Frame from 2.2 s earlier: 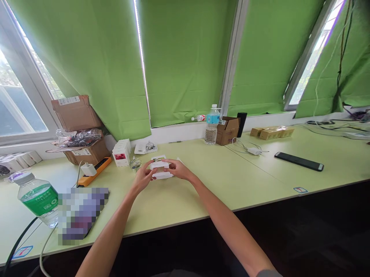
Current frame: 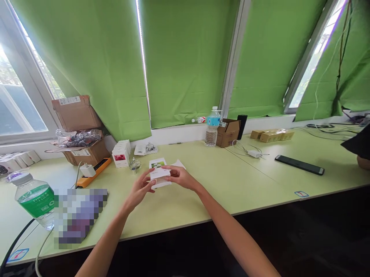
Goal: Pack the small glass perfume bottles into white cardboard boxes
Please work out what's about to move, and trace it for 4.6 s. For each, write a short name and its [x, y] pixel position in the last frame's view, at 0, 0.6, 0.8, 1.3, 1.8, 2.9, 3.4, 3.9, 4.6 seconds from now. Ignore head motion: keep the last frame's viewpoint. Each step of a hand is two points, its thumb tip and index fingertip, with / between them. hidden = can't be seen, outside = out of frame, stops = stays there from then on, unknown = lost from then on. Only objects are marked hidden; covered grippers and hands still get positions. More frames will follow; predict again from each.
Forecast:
small white printed perfume box: [160, 174] [161, 185] stops
left hand: [156, 181]/[156, 169] [156, 192]/[157, 179] [156, 193]/[156, 180] [156, 193]/[156, 181] [154, 195]/[157, 182] [157, 198]/[155, 180] [156, 195]/[156, 182] stops
right hand: [167, 179]/[162, 168] [169, 189]/[165, 177] [169, 190]/[165, 177] [168, 193]/[165, 180] [170, 196]/[166, 181] [170, 196]/[166, 180] [170, 193]/[165, 182] stops

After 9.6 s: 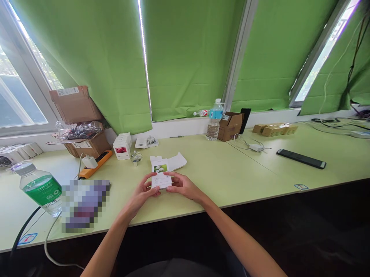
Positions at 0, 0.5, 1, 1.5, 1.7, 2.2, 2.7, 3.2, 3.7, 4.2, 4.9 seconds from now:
left hand: [159, 186]/[158, 174] [159, 187]/[158, 175] [160, 187]/[158, 175] [160, 186]/[158, 175] [159, 186]/[158, 175] [160, 186]/[158, 175] [159, 186]/[158, 176] [159, 186]/[158, 176] [159, 185]/[158, 176] [156, 182]/[151, 169] [158, 183]/[160, 174]
right hand: [170, 190]/[165, 174] [170, 190]/[165, 174] [170, 189]/[165, 174] [169, 189]/[165, 176] [170, 188]/[165, 176] [169, 188]/[164, 175] [169, 188]/[164, 176] [169, 188]/[164, 177] [169, 187]/[164, 176] [170, 185]/[168, 167] [169, 186]/[163, 185]

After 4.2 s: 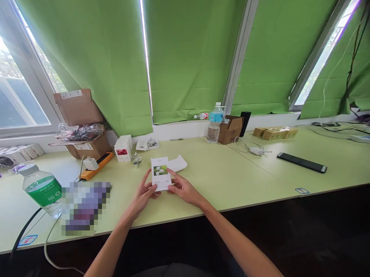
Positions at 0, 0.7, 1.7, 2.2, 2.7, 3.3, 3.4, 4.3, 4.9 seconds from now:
small white printed perfume box: [161, 175] [163, 182] [136, 176] [128, 181] stops
plain white folding cardboard insert: [171, 165] [171, 165] [171, 165] [171, 165] [171, 165] [170, 166] [170, 165] [162, 179] [161, 183]
left hand: [157, 185]/[151, 171] [158, 185]/[161, 177] [138, 182]/[128, 179] [150, 183]/[148, 178] [156, 187]/[156, 190] [157, 188]/[157, 191] [157, 188]/[156, 191] [160, 194]/[163, 186] [162, 195]/[164, 192]
right hand: [170, 188]/[168, 170] [169, 188]/[163, 188] [169, 189]/[165, 186] [172, 183]/[168, 180] [180, 181]/[177, 176] [179, 182]/[176, 179] [180, 181]/[175, 179] [170, 194]/[166, 200] [174, 196]/[171, 188]

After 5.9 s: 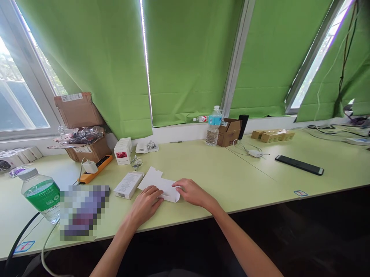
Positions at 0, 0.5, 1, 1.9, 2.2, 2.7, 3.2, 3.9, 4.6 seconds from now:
plain white folding cardboard insert: [159, 185] [161, 183] [166, 179] [163, 179] [161, 183] [163, 192] [161, 192] [164, 193] [167, 189]
left hand: [161, 199]/[166, 194] [158, 198]/[165, 193] [164, 200]/[166, 197] [163, 198]/[165, 190] [160, 194]/[159, 181] [154, 190]/[150, 177] [148, 188]/[148, 176] [144, 181]/[148, 176] [152, 198]/[156, 186]
right hand: [178, 190]/[172, 188] [182, 192]/[177, 190] [177, 194]/[173, 196] [179, 193]/[175, 194] [184, 191]/[178, 193] [187, 189]/[181, 194] [180, 184]/[175, 181] [165, 209]/[165, 201] [184, 200]/[169, 195]

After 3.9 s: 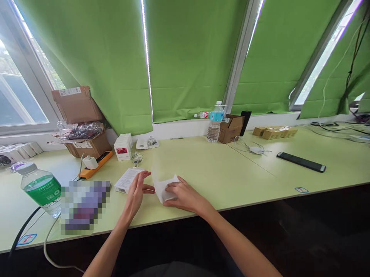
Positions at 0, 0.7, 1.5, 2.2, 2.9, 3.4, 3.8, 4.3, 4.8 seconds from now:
plain white folding cardboard insert: [165, 189] [168, 185] [164, 181] [161, 178] stops
left hand: [144, 177]/[149, 172] [153, 194]/[157, 182] [159, 191]/[158, 190] [156, 185]/[151, 178] [152, 183]/[144, 173] [153, 183]/[150, 172] [155, 187]/[153, 176] [155, 188]/[154, 180] [155, 188]/[152, 177]
right hand: [165, 205]/[165, 197] [184, 195]/[170, 190] [180, 186]/[179, 189] [177, 182]/[176, 183] [175, 185]/[173, 166] [175, 186]/[171, 170] [175, 186]/[171, 173] stops

